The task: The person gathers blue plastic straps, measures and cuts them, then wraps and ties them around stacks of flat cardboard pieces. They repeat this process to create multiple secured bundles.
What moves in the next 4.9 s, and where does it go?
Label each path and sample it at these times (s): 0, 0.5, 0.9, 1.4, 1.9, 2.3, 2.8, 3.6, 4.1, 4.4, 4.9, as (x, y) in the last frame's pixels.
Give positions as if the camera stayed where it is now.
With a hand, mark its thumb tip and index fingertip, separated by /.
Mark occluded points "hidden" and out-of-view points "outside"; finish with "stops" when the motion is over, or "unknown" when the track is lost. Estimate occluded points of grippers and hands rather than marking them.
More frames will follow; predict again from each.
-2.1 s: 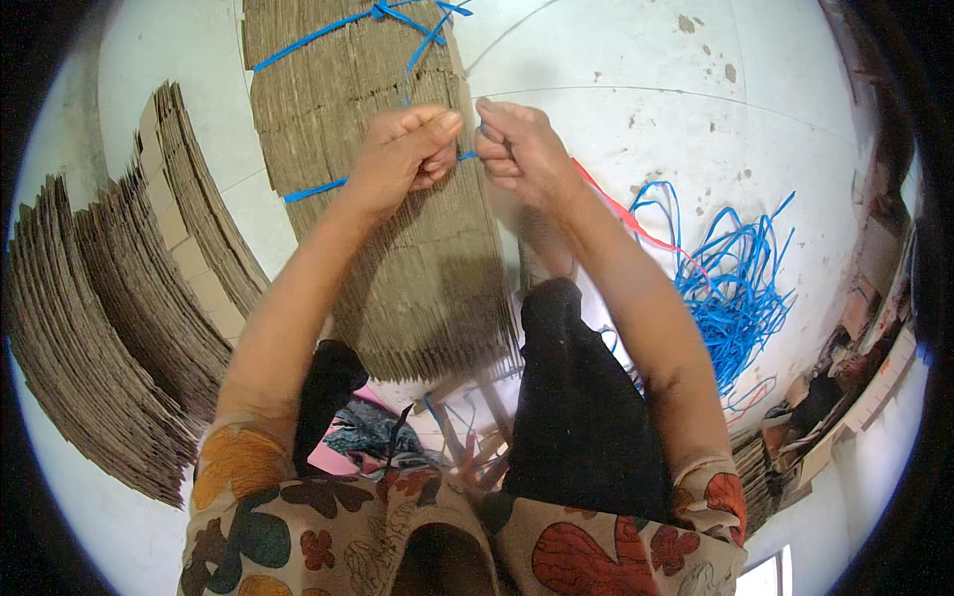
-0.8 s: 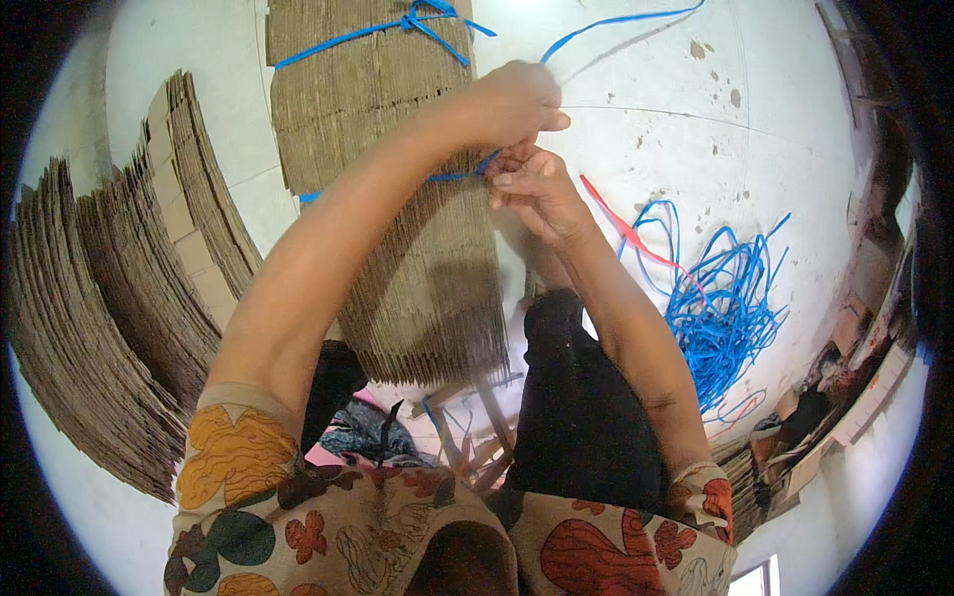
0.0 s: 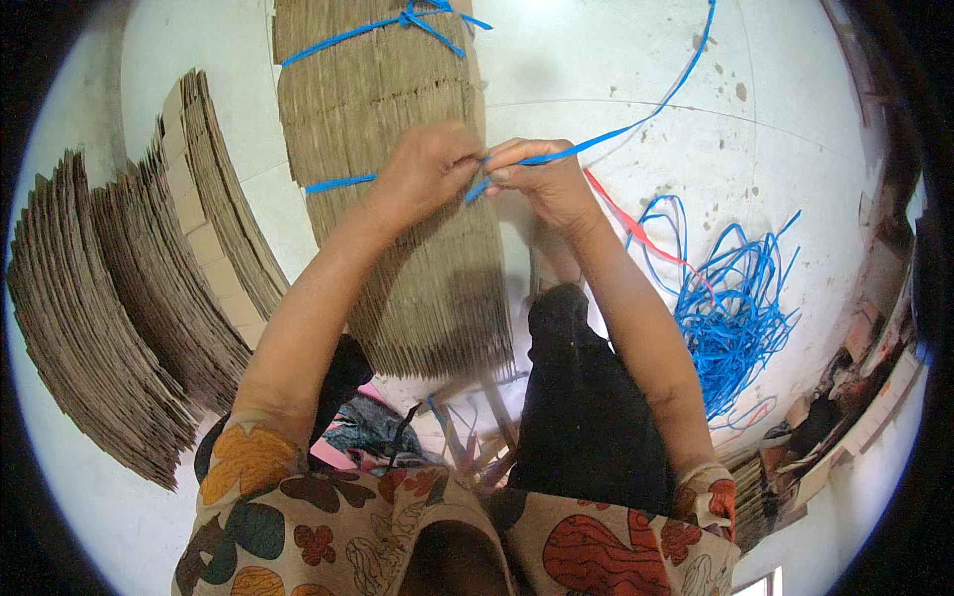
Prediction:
strapped cardboard bundle: (380, 142) (380, 142) (380, 142) (380, 142) (380, 142) (380, 142) (380, 142) (380, 142) (380, 142) (380, 142) (422, 63)
blue plastic strap: (480, 176) (480, 159) (472, 154) (432, 162) (448, 154) (448, 154) (398, 157) (473, 161) (417, 170) (417, 170) (434, 125)
short blue strap piece: hidden hidden hidden hidden hidden hidden hidden (648, 41) (724, 135) (726, 105) (726, 105)
scissors: hidden hidden hidden hidden (625, 383) (625, 373) (652, 387) (527, 203) (611, 258) (637, 278) (632, 281)
left hand: (473, 164)/(476, 152) (472, 152)/(479, 138) (444, 153)/(438, 150) (403, 163)/(409, 129) (338, 215)/(351, 184) (342, 251)/(352, 227) (491, 168)/(496, 157) (592, 116)/(569, 129) (646, 205)/(648, 185) (367, 196)/(280, 152) (389, 202)/(335, 133)
right hand: (497, 175)/(488, 162) (480, 156)/(490, 148) (509, 121)/(499, 146) (590, 215)/(580, 198) (597, 394)/(598, 391) (619, 384)/(636, 377) (649, 398)/(639, 382) (508, 232)/(534, 201) (590, 238)/(610, 215) (618, 294)/(642, 279) (504, 188)/(541, 123)

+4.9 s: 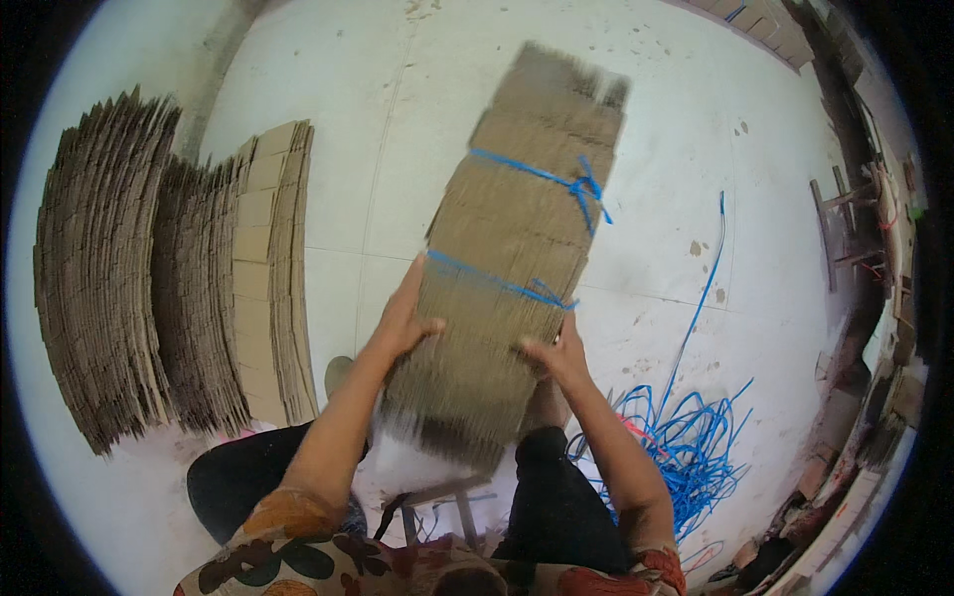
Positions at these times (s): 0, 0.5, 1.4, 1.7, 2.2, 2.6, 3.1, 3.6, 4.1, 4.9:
strapped cardboard bundle: (514, 238) (513, 117) (523, 61) stops
blue plastic strap: (507, 285) (528, 113) (524, 52) stops
short blue strap piece: (705, 291) (705, 291) (705, 291) (705, 291) (699, 331) (812, 437) (586, 439) (586, 439) (586, 439) hidden
left hand: (440, 325)/(419, 255) (437, 221)/(467, 179) (345, 401)/(383, 382) (311, 484)/(322, 458) (321, 468)/(330, 448) (490, 477)/(513, 446) (564, 491)/(591, 475) (562, 465)/(576, 443) outside/(559, 583) unknown
right hand: (533, 341)/(567, 299) (518, 141)/(519, 143) (599, 509)/(599, 507) (639, 474)/(638, 471) (653, 398)/(663, 388) (787, 484)/(806, 469) (617, 481)/(618, 471) (648, 424)/(647, 419) unknown

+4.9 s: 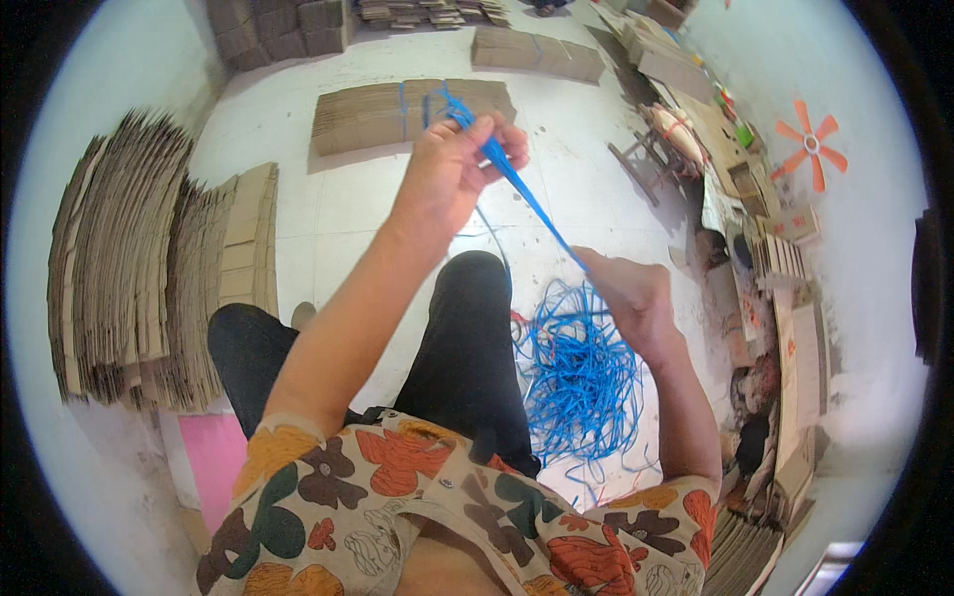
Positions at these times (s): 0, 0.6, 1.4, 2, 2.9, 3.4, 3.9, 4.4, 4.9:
knotted blue plastic strap: (510, 176) (486, 27) (386, 199) (349, 184) (341, 184) (366, 207) (351, 197) (372, 207) (420, 238)
long blue plastic strap: (534, 206) (490, 51) (388, 226) (355, 223) (343, 215) (356, 232) (346, 222) (373, 230) (417, 260)
left hand: (481, 116)/(499, 117) (228, 70)/(246, 64) (331, 165)/(337, 166) (229, 163)/(239, 164) (198, 185)/(202, 183) (212, 184)/(216, 184) (186, 194)/(191, 193) (205, 206)/(206, 210) (267, 241)/(266, 243)
right hand: (596, 283)/(580, 257) (771, 139)/(754, 112) (445, 232)/(451, 240) (472, 223)/(476, 227) (523, 212)/(527, 213) (547, 211)/(557, 213) (553, 219)/(561, 221) (588, 212)/(593, 212) (576, 232)/(593, 241)

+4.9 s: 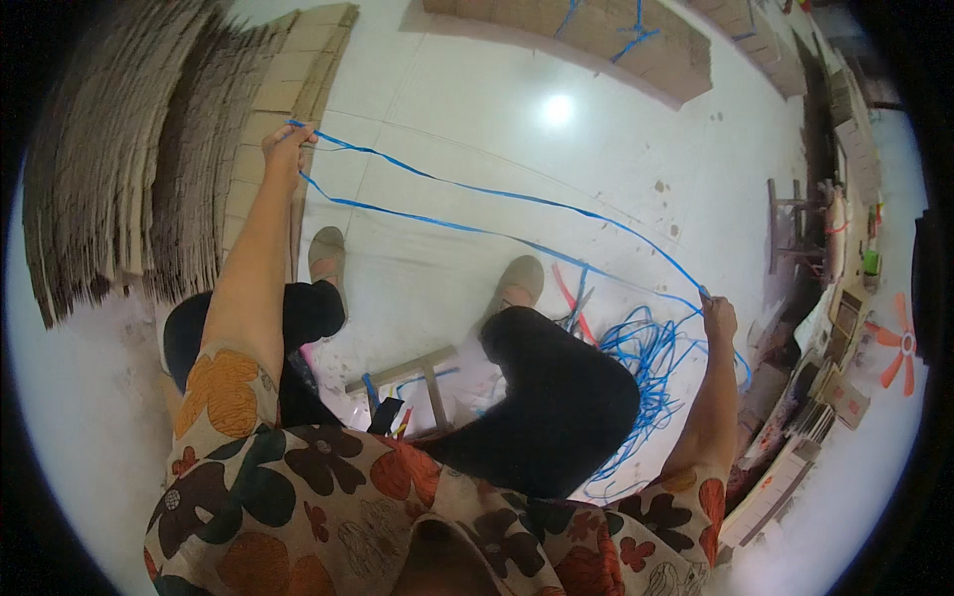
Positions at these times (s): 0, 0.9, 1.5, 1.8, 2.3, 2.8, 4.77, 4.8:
knotted blue plastic strap: (529, 198) (410, 147) stops
long blue plastic strap: (514, 238) (503, 191) (471, 245) (453, 227) stops
stack of flat cardboard pieces: hidden hidden hidden hidden (63, 155) (76, 137) (86, 162) (84, 161)
left hand: (310, 127)/(308, 130) (379, 165)/(390, 141) (371, 223)/(373, 216) (356, 202)/(359, 186) (167, 177)/(157, 137) unknown
right hand: (703, 291)/(710, 309) (610, 242)/(610, 220) (586, 287)/(590, 281) (592, 264)/(598, 246) (515, 182)/(514, 161) (201, 49)/(212, 51) (112, 103)/(115, 113) (112, 103)/(114, 111)

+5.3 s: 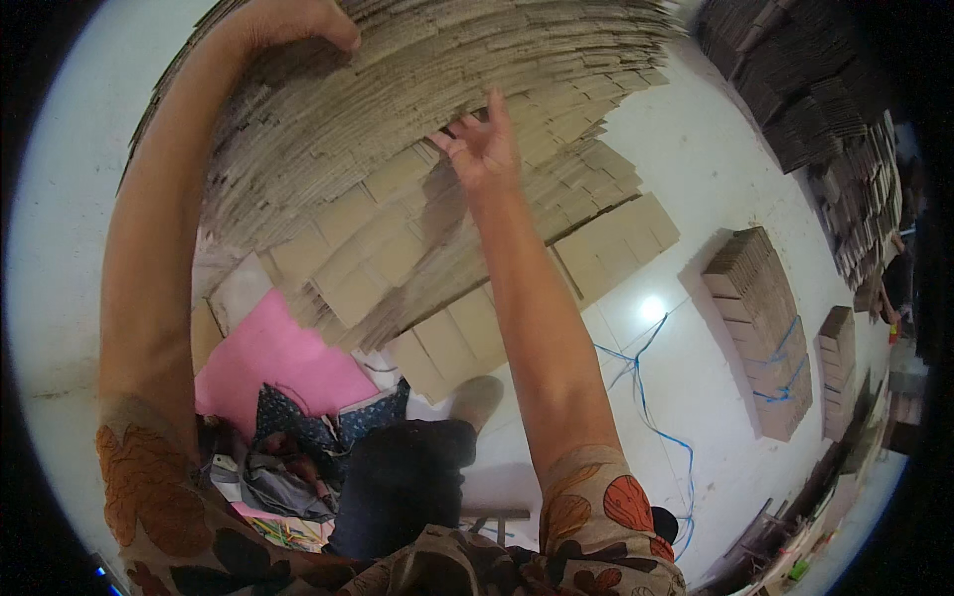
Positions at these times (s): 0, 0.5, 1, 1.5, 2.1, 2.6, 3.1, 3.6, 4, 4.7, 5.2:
stack of flat cardboard pieces: (417, 82) (411, 76) (603, 254) (745, 486) (659, 456) (647, 447) (646, 449) (646, 448) (645, 448) (654, 448) (641, 445)
left hand: (371, 48)/outside (375, 130)/(426, 25) (463, 384)/(675, 319) (693, 521)/(780, 475) (603, 474)/(612, 432) (592, 450)/(592, 406) (593, 447)/(596, 408) (592, 442)/(601, 402) (593, 445)/(611, 398) (609, 433)/(627, 390) (631, 441)/(634, 403)
right hand: (499, 92)/(483, 100) (525, 95)/(484, 75) (644, 209)/(609, 163) (788, 485)/(785, 447) (655, 484)/(656, 475) (660, 458)/(691, 454) (649, 448)/(689, 434) (608, 452)/(632, 422) (609, 452)/(632, 424) (617, 451)/(642, 426) (661, 454)/(664, 441)

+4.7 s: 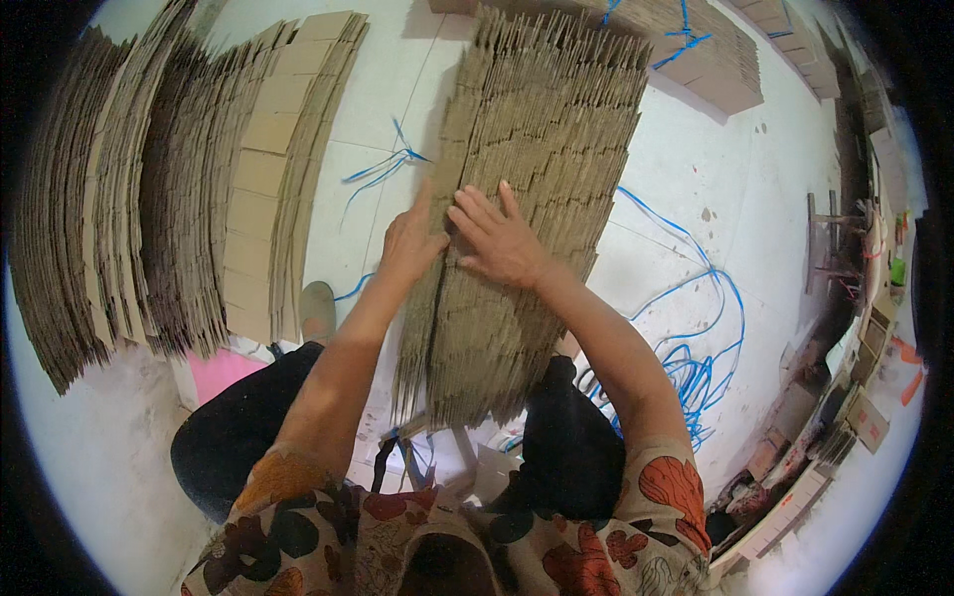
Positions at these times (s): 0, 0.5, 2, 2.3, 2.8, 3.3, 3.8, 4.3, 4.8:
stack of flat cardboard pieces: (514, 216) (504, 225) (602, 43) (579, 42) (575, 43) (524, 70) (534, 199) (500, 236) (491, 248)
left hand: (441, 242)/(418, 181) (474, 231)/(457, 186) outside outside outside outside (431, 185)/(412, 105) (453, 241)/(437, 231) (454, 238)/(440, 227)
right hand: (465, 255)/(458, 203) (553, 216)/(561, 197) (684, 61)/(685, 37) (683, 57)/(689, 26) (741, 23)/outside (648, 19)/outside (677, 187)/(658, 163) (551, 241)/(549, 243) (550, 235)/(550, 237)

